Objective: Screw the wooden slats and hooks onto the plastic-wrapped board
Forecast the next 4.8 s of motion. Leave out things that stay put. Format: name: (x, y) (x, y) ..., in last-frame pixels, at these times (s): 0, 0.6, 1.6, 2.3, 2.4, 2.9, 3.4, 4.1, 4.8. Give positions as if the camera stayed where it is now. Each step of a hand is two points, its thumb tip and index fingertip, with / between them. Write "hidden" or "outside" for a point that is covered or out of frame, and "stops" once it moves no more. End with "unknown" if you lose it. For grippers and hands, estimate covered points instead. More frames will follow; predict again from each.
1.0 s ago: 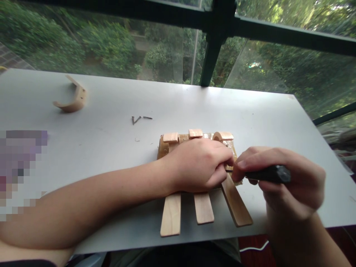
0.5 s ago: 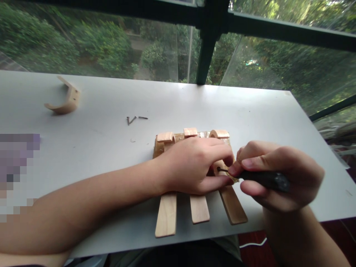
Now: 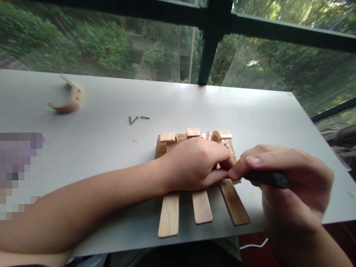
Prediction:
black-handled screwdriver: (260, 177) (259, 174) (258, 176) (252, 167) (254, 167) (259, 171) (256, 171) (261, 176) (258, 172)
left hand: (230, 171)/(227, 172) (230, 176)/(227, 173) (227, 174)/(225, 174) (229, 171)/(223, 172) (228, 171)/(222, 173) (235, 177)/(226, 173) (231, 173)/(220, 172) stops
right hand: (265, 190)/(250, 162) (242, 185)/(263, 161) (240, 185)/(264, 167) (255, 180)/(269, 153) (251, 180)/(264, 152) (245, 181)/(263, 158) (262, 185)/(271, 158) (241, 185)/(262, 160) (263, 181)/(274, 164)

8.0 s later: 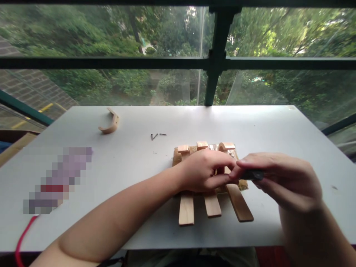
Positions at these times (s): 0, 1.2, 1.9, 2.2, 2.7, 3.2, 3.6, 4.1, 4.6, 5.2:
black-handled screwdriver: (249, 174) (250, 169) (249, 169) (248, 168) (251, 174) (250, 174) (249, 174) (252, 173) (256, 169) (251, 163)
left hand: (238, 182)/(232, 182) (239, 179)/(232, 177) (242, 182)/(239, 177) (241, 181)/(235, 177) (239, 180)/(231, 179) (238, 180)/(235, 175) (235, 178)/(232, 179) (230, 178)/(235, 178) (225, 164)/(236, 169) (224, 167)/(228, 172)
right hand: (257, 181)/(243, 164) (254, 175)/(246, 159) (238, 179)/(256, 166) (256, 176)/(243, 150) (245, 187)/(246, 167) (237, 183)/(248, 173) (251, 182)/(241, 165) (243, 184)/(257, 170) (252, 178)/(244, 169) (249, 172)/(240, 159)

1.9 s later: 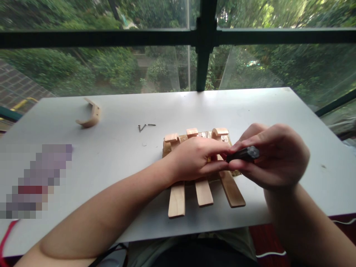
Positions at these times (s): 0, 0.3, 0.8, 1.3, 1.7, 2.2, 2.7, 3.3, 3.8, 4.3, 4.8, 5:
black-handled screwdriver: (243, 154) (241, 153) (244, 160) (243, 159) (242, 160) (246, 159) (250, 154) (245, 148) (245, 150) (251, 148) (253, 144) (247, 146)
left hand: (235, 169)/(232, 164) (234, 168)/(227, 165) (231, 167)/(224, 167) (231, 167)/(227, 162) (228, 165)/(224, 167) (223, 166)/(228, 165) (218, 152)/(229, 156) (217, 154)/(221, 159) (216, 154)/(223, 158) (216, 152)/(225, 157) stops
right hand: (231, 167)/(250, 151) (250, 161)/(235, 134) (238, 174)/(239, 153) (229, 170)/(241, 159) (245, 169)/(233, 151) (235, 171)/(251, 155) (245, 165)/(236, 155) (242, 158)/(233, 145) (235, 161)/(238, 148) (238, 154)/(240, 140) (264, 150)/(252, 133) (255, 153)/(242, 136)

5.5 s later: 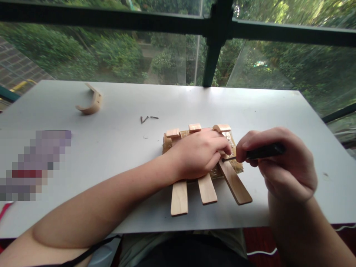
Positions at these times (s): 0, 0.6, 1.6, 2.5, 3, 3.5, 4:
black-handled screwdriver: (257, 154) (257, 155) (246, 153) (257, 151) (254, 148) (255, 154) (256, 150)
left hand: (220, 151)/(229, 156) (220, 151)/(228, 157) (222, 153)/(225, 158) (221, 151)/(229, 158) (221, 151)/(227, 159) (223, 151)/(225, 156) (221, 154)/(215, 161)
right hand: (260, 162)/(248, 148) (253, 168)/(248, 149) (245, 164)/(234, 149) (239, 160)/(246, 128) (260, 154)/(244, 145) (247, 165)/(255, 153) (244, 159)/(248, 140)

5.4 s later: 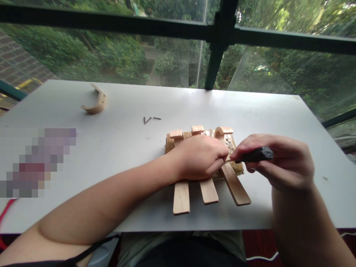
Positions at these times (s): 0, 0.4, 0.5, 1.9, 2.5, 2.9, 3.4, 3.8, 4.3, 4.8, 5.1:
black-handled screwdriver: (251, 156) (255, 153) (257, 149) (253, 155) (251, 157) (251, 159) (254, 157) (251, 159) (255, 161) (252, 157) (251, 157)
left hand: (223, 158)/(219, 164) (221, 159)/(217, 165) (222, 160)/(218, 165) (224, 157)/(230, 160) (232, 164)/(228, 164) (228, 162)/(227, 165) (232, 165)/(232, 166) (227, 162)/(225, 168) (231, 163)/(233, 167) (228, 164)/(223, 167) (223, 155)/(226, 164)
right hand: (252, 166)/(245, 150) (246, 161)/(252, 150) (252, 155)/(251, 151) (240, 166)/(248, 153) (250, 173)/(252, 135) (256, 166)/(250, 147) (241, 166)/(266, 150) (257, 170)/(241, 146) (240, 171)/(259, 159) (261, 164)/(249, 148) (258, 162)/(250, 147)

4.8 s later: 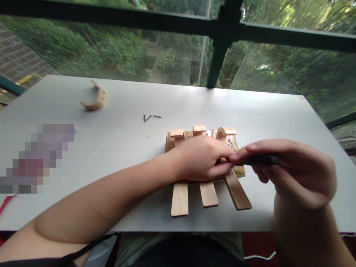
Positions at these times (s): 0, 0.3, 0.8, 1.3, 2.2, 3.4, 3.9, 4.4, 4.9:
black-handled screwdriver: (256, 160) (255, 160) (255, 162) (258, 153) (264, 157) (263, 151) (259, 155) (256, 157) (257, 152)
left hand: (229, 165)/(224, 169) (225, 156)/(227, 165) (224, 156)/(231, 163) (226, 157)/(232, 162) (222, 155)/(233, 161) (223, 155)/(235, 159) (224, 157)/(232, 161) (224, 158)/(229, 162) (224, 159)/(229, 162)
right hand: (264, 167)/(253, 150) (262, 165)/(254, 149) (252, 172)/(256, 152) (249, 162)/(262, 145) (272, 160)/(264, 154) (269, 152)/(260, 149) (273, 164)/(251, 148) (246, 168)/(249, 154) (240, 160)/(250, 142)

